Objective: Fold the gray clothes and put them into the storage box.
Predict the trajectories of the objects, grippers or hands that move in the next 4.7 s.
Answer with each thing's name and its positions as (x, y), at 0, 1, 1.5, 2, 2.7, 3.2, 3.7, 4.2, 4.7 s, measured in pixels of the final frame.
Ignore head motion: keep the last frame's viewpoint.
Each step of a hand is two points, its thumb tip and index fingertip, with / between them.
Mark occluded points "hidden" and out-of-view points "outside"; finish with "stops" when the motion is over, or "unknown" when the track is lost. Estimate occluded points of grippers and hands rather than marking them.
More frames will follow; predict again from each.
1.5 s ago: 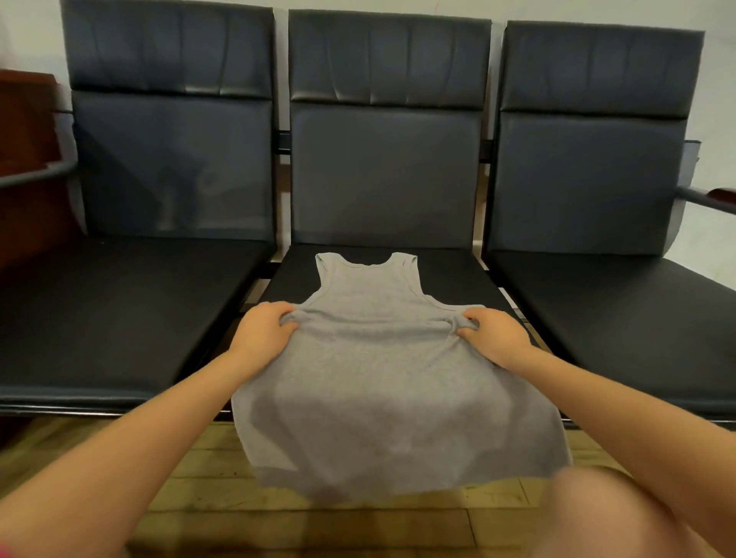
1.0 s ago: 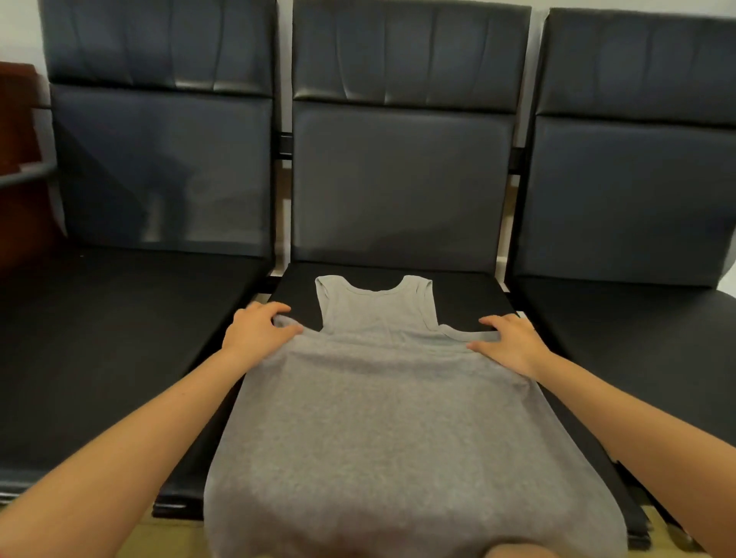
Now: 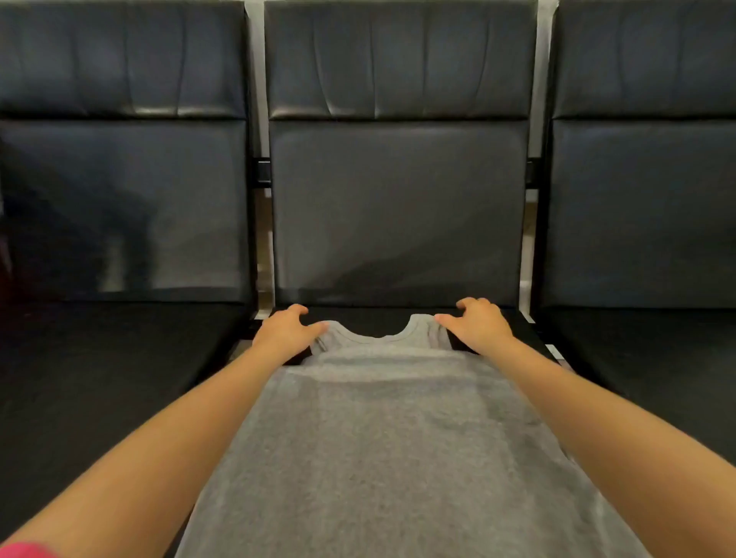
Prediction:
gray tank top: (397, 449) (418, 536) (401, 490) (396, 470) outside outside outside outside (399, 546)
left hand: (325, 323)/(305, 309) (321, 414)/(336, 381) (311, 362)/(302, 334) (296, 327)/(297, 310) (358, 552)/(376, 543) outside outside outside outside
right hand: (436, 313)/(456, 308) (479, 404)/(481, 400) (444, 330)/(451, 319) (449, 322)/(448, 303) outside/(421, 549) outside outside outside outside

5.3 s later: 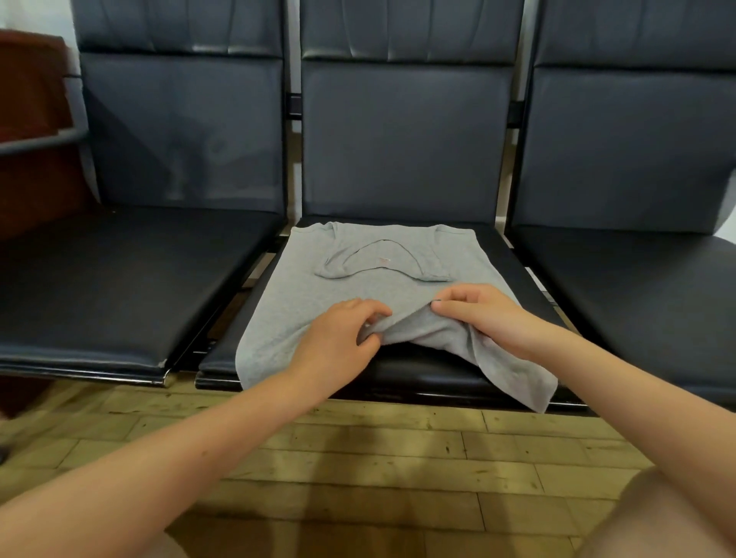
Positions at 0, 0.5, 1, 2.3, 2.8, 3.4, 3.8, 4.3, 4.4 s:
gray tank top: (385, 290) (389, 294) (395, 292) (395, 284) (406, 345) (403, 299) (398, 307) (403, 297) (403, 296)
left hand: (377, 331)/(391, 311) (369, 333)/(379, 312) (316, 298)/(322, 314) (304, 288)/(306, 298) (300, 293)/(311, 293) (286, 222)/(294, 222) (287, 243)/(281, 240) (292, 272)/(279, 264) (292, 284)/(279, 276)
right hand: (430, 304)/(426, 315) (469, 316)/(465, 321) (499, 325)/(484, 314) (500, 296)/(503, 305) (519, 308)/(515, 318) (524, 226)/(519, 228) (510, 254)/(510, 258) (516, 283)/(521, 292) (521, 296)/(524, 300)

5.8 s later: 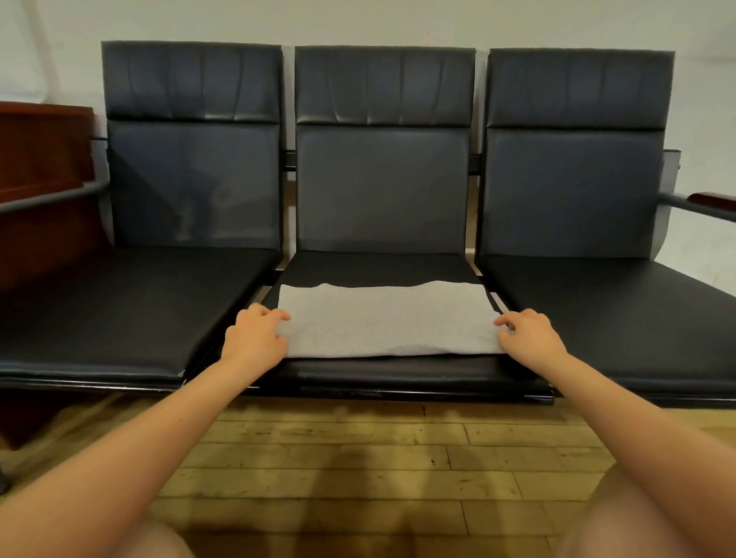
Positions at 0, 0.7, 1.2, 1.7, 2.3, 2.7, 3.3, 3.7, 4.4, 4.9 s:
gray tank top: (389, 321) (385, 321) (374, 321) (351, 323) (353, 329) (354, 325) (350, 325) (343, 322) (391, 322) (355, 326)
left hand: (277, 332)/(287, 311) (391, 335)/(381, 318) (359, 327)/(360, 323) (316, 311)/(323, 306) (392, 297)/(392, 278) (363, 278)/(361, 266) (356, 298)/(345, 276) (365, 319)/(365, 307) (356, 307)/(364, 300) (318, 297)/(327, 304)
right hand: (501, 330)/(494, 320) (476, 315)/(480, 302) (465, 276)/(463, 262) (364, 296)/(360, 301) (410, 317)/(408, 312) (413, 318)/(410, 314) (409, 311)/(410, 305) (399, 304)/(404, 303) (438, 287)/(431, 283) (351, 275)/(348, 279)

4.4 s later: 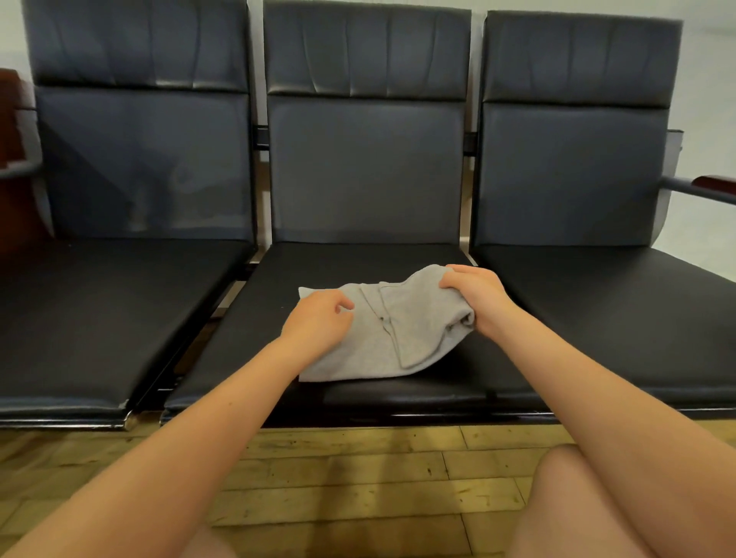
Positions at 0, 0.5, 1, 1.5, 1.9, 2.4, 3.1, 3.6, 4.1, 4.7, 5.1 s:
gray tank top: (385, 327) (343, 333) (347, 328) (335, 331) (362, 348) (381, 340) (389, 344) (297, 231) outside outside outside
left hand: (343, 310)/(352, 301) (298, 299)/(308, 306) (318, 294)/(311, 264) (299, 307)/(299, 288) (315, 317)/(313, 295) (326, 304)/(300, 262) (335, 316)/(337, 288) (191, 146)/(191, 111) outside outside unknown
right hand: (440, 286)/(433, 280) (337, 273)/(333, 277) (354, 324)/(368, 297) (343, 329)/(351, 301) (378, 333)/(375, 307) (427, 316)/(432, 293) (434, 322)/(423, 304) (365, 192)/(355, 167) (10, 249)/outside outside outside

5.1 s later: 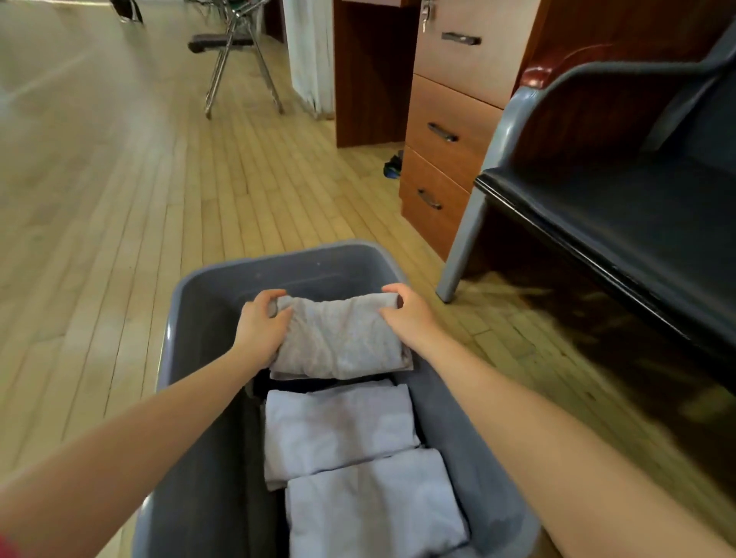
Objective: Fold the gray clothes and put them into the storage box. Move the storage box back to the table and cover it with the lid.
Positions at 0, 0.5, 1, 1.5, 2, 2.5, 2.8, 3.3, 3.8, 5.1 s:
gray tank top: (339, 337) outside stops
gray plastic storage box: (328, 426) (328, 426) (312, 435) (324, 409) (362, 352) (376, 331) (373, 230) outside outside outside
left hand: (288, 303)/(283, 287) (253, 313)/(253, 290) (187, 349)/(181, 319) (204, 324)/(190, 296) (261, 274)/(246, 253) (266, 283)/(246, 265) (248, 170)/(227, 151) outside outside outside
right hand: (388, 309)/(382, 286) (375, 297)/(364, 280) (431, 298)/(429, 279) (428, 320)/(433, 295) (447, 278)/(450, 260) (444, 260)/(443, 244) (458, 162)/(459, 150) outside outside outside

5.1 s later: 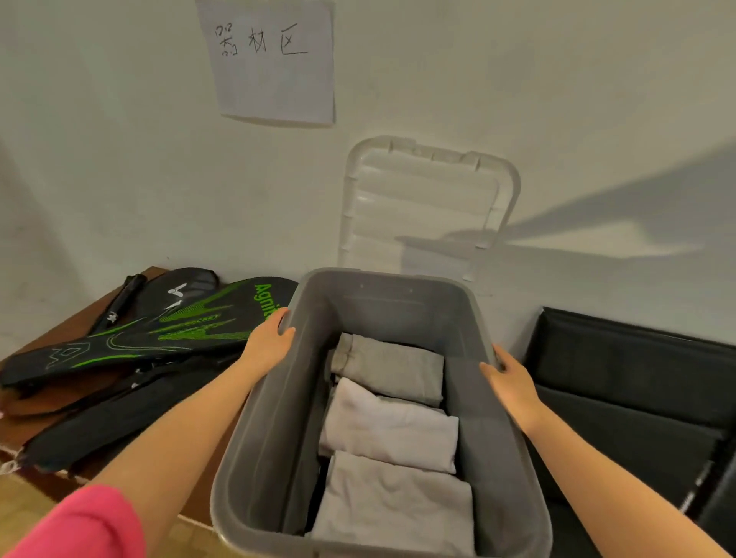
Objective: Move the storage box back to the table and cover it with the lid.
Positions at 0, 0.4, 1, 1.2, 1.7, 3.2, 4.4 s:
gray plastic storage box: (385, 420) (376, 407) (394, 305) stops
translucent white box lid: (423, 216) (423, 216) (423, 216) (423, 216) (417, 224) (402, 276) (375, 375)
left hand: (292, 326)/(287, 306) (297, 300)/(298, 283) (317, 266)/(314, 261) (353, 179)/(346, 171) (365, 139)/(365, 140) (310, 227)/(308, 224) (235, 375)/(237, 342)
right hand: (482, 363)/(492, 343) (469, 360)/(488, 345) (481, 297)/(495, 295) (505, 194)/(520, 185) (508, 180)/(496, 187) (502, 297)/(508, 295) (463, 441)/(484, 417)

